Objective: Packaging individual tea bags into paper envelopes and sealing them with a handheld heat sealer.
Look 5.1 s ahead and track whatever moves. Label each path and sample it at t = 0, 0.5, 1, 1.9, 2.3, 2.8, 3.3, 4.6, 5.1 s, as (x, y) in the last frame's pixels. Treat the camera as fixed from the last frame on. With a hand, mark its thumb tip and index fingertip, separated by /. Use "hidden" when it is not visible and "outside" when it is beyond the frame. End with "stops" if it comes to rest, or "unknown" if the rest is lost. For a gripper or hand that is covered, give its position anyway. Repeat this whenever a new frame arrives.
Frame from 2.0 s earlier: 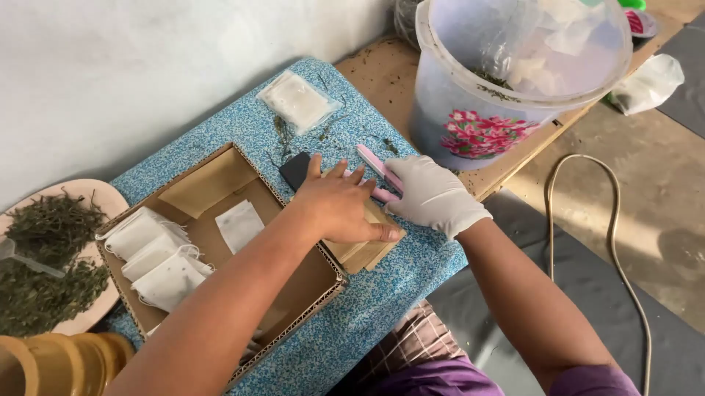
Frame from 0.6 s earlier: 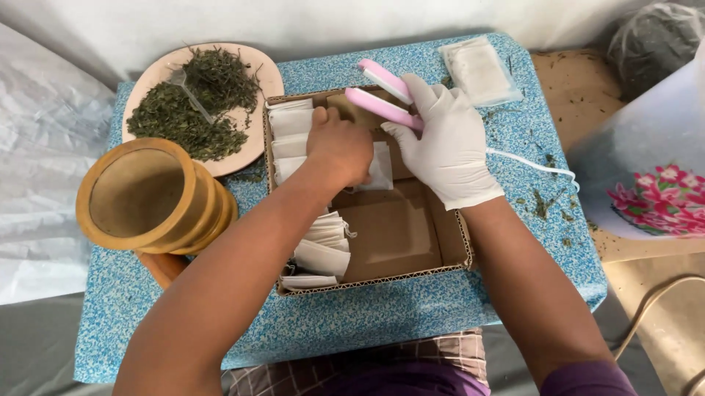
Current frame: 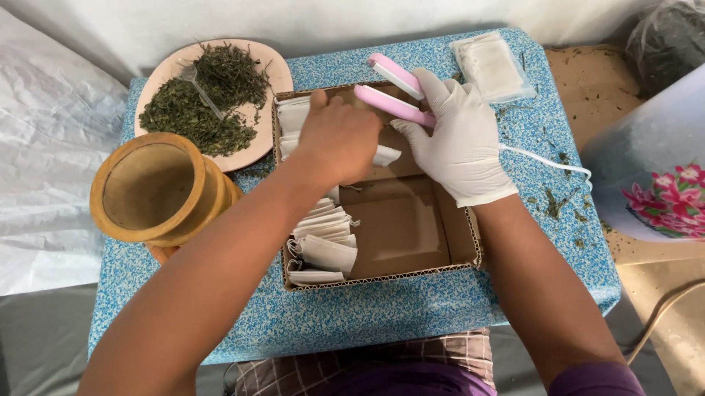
pink handheld heat sealer: (410, 102) (404, 82) (405, 96) (390, 117) stops
flat white tea bag: (384, 155) (353, 97) (350, 128) (354, 134) stops
left hand: (359, 154)/(364, 149) (346, 113)/(341, 56) (341, 125)/(350, 121) (352, 125)/(347, 128) (361, 146)/(354, 119) (364, 127)/(356, 109) (360, 127)/(362, 109) (361, 127)/(359, 113) (360, 127)/(356, 113)
right hand: (400, 124)/(415, 81) (383, 103)/(400, 46) (388, 117)/(409, 61) (379, 135)/(388, 96) (376, 136)/(384, 102) (375, 135)/(382, 100) (385, 131)/(391, 103) (390, 130)/(394, 98) (388, 133)/(395, 96)

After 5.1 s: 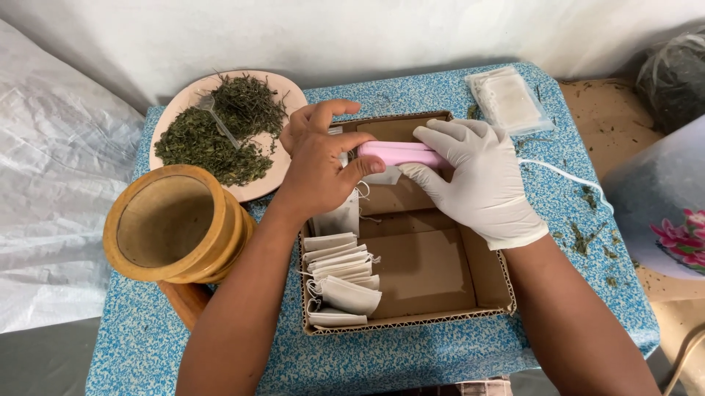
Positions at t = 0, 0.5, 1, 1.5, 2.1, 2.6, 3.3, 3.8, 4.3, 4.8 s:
left hand: (385, 164)/(378, 149) (386, 163)/(379, 152) (384, 161)/(377, 147) (383, 163)/(374, 148) (385, 180)/(377, 161) (388, 181)/(377, 166) stops

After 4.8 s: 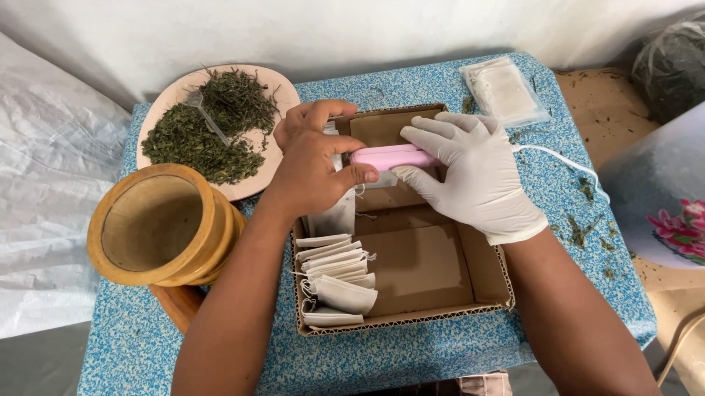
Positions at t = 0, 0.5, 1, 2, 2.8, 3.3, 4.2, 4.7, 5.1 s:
pink handheld heat sealer: (404, 157) (404, 158) (404, 158) (404, 161) (405, 160) (405, 160) (408, 162) (411, 159) (418, 141)
left hand: (382, 176)/(369, 163) (381, 176)/(368, 165) (380, 176)/(370, 163) (382, 179)/(371, 168) (382, 179)/(371, 170) (383, 180)/(372, 169) (383, 181)/(377, 161) (388, 185)/(373, 150) (381, 167)/(371, 106)
right hand: (399, 171)/(403, 130) (399, 171)/(403, 129) (400, 169)/(410, 139) (405, 169)/(413, 147) (402, 169)/(412, 145) (401, 169)/(413, 146) (415, 167)/(420, 151) (403, 172)/(414, 139) (408, 157)/(421, 119)

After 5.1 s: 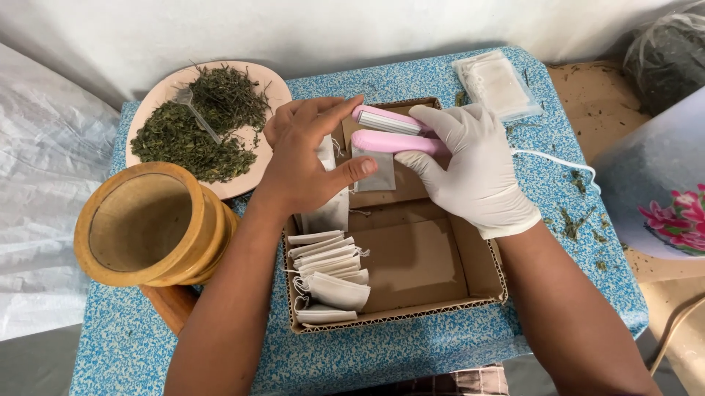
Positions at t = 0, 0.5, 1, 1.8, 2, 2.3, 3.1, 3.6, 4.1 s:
pink handheld heat sealer: (410, 135) (418, 140) (505, 154) (594, 207) (593, 210) (587, 209) (594, 206) (628, 203) (582, 226)
brown paper envelope: hidden hidden hidden (490, 239) (490, 239) (490, 239) (488, 233) (525, 217) (494, 129)
left hand: (373, 162)/(362, 100) (371, 154)/(367, 98) (437, 145)/(464, 110) (536, 198)/(561, 178) (536, 200)/(559, 180) (530, 202)/(553, 179) (495, 185)/(512, 164) (533, 164)/(539, 162) (430, 119)/(416, 113)
right hand: (401, 152)/(413, 113) (411, 163)/(421, 119) (480, 179)/(505, 128) (560, 231)/(591, 202) (552, 230)/(585, 202) (551, 225)/(580, 201) (555, 209)/(585, 193) (566, 196)/(595, 174) (538, 133)/(554, 82)

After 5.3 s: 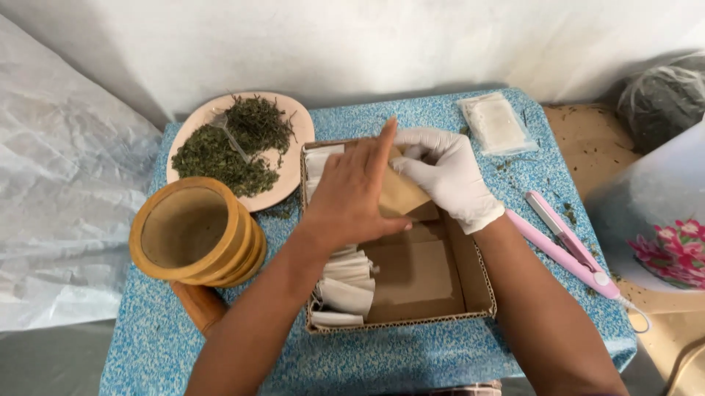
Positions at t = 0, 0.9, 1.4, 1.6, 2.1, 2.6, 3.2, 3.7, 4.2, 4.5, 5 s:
brown paper envelope: (399, 185) (381, 181) (369, 172) (367, 162) (402, 175) (388, 187) (388, 174) (395, 170) (369, 136) (369, 151) (364, 156)
left hand: (411, 228)/(395, 119) (407, 220)/(359, 123) (372, 156)/(308, 102) (367, 153)/(327, 114) (395, 205)/(339, 111) (387, 192)/(379, 125) (396, 214)/(376, 127) (401, 219)/(376, 131) (380, 167)/(330, 110) (391, 176)/(325, 111) (393, 176)/(338, 117)
right hand: (391, 164)/(388, 137) (396, 158)/(377, 140) (383, 217)/(354, 142) (378, 183)/(362, 162) (427, 175)/(395, 147) (415, 178)/(385, 156) (395, 155)/(402, 118) (408, 154)/(405, 138) (389, 171)/(410, 182) (394, 198)/(405, 206) (400, 201)/(404, 204)

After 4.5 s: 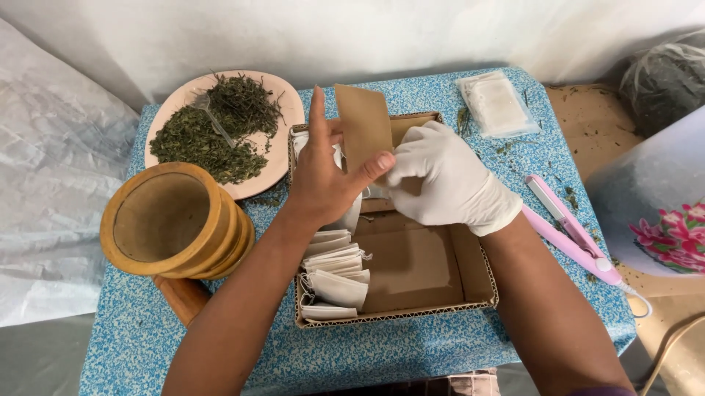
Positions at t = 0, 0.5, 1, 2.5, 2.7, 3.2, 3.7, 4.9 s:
brown paper envelope: (365, 132) (359, 138) (358, 144) (358, 135) (357, 131) (381, 162) (397, 171) (387, 175)
white tea bag with string: (348, 215) (348, 215) (348, 215) (348, 215) (348, 215) (348, 215) (348, 215) (333, 215)
left hand: (388, 160)/(316, 89) (390, 160)/(330, 95) (391, 166)/(324, 96) (390, 159)/(330, 101) (391, 159)/(335, 98) (409, 199)/(369, 119) (349, 185)/(359, 163) (329, 201)/(335, 203)
right hand: (391, 184)/(404, 192) (398, 188)/(403, 191) (385, 212)/(375, 217) (379, 204)/(372, 207) (403, 160)/(417, 172) (408, 144)/(394, 108) (421, 140)/(400, 114) (417, 144)/(395, 124)

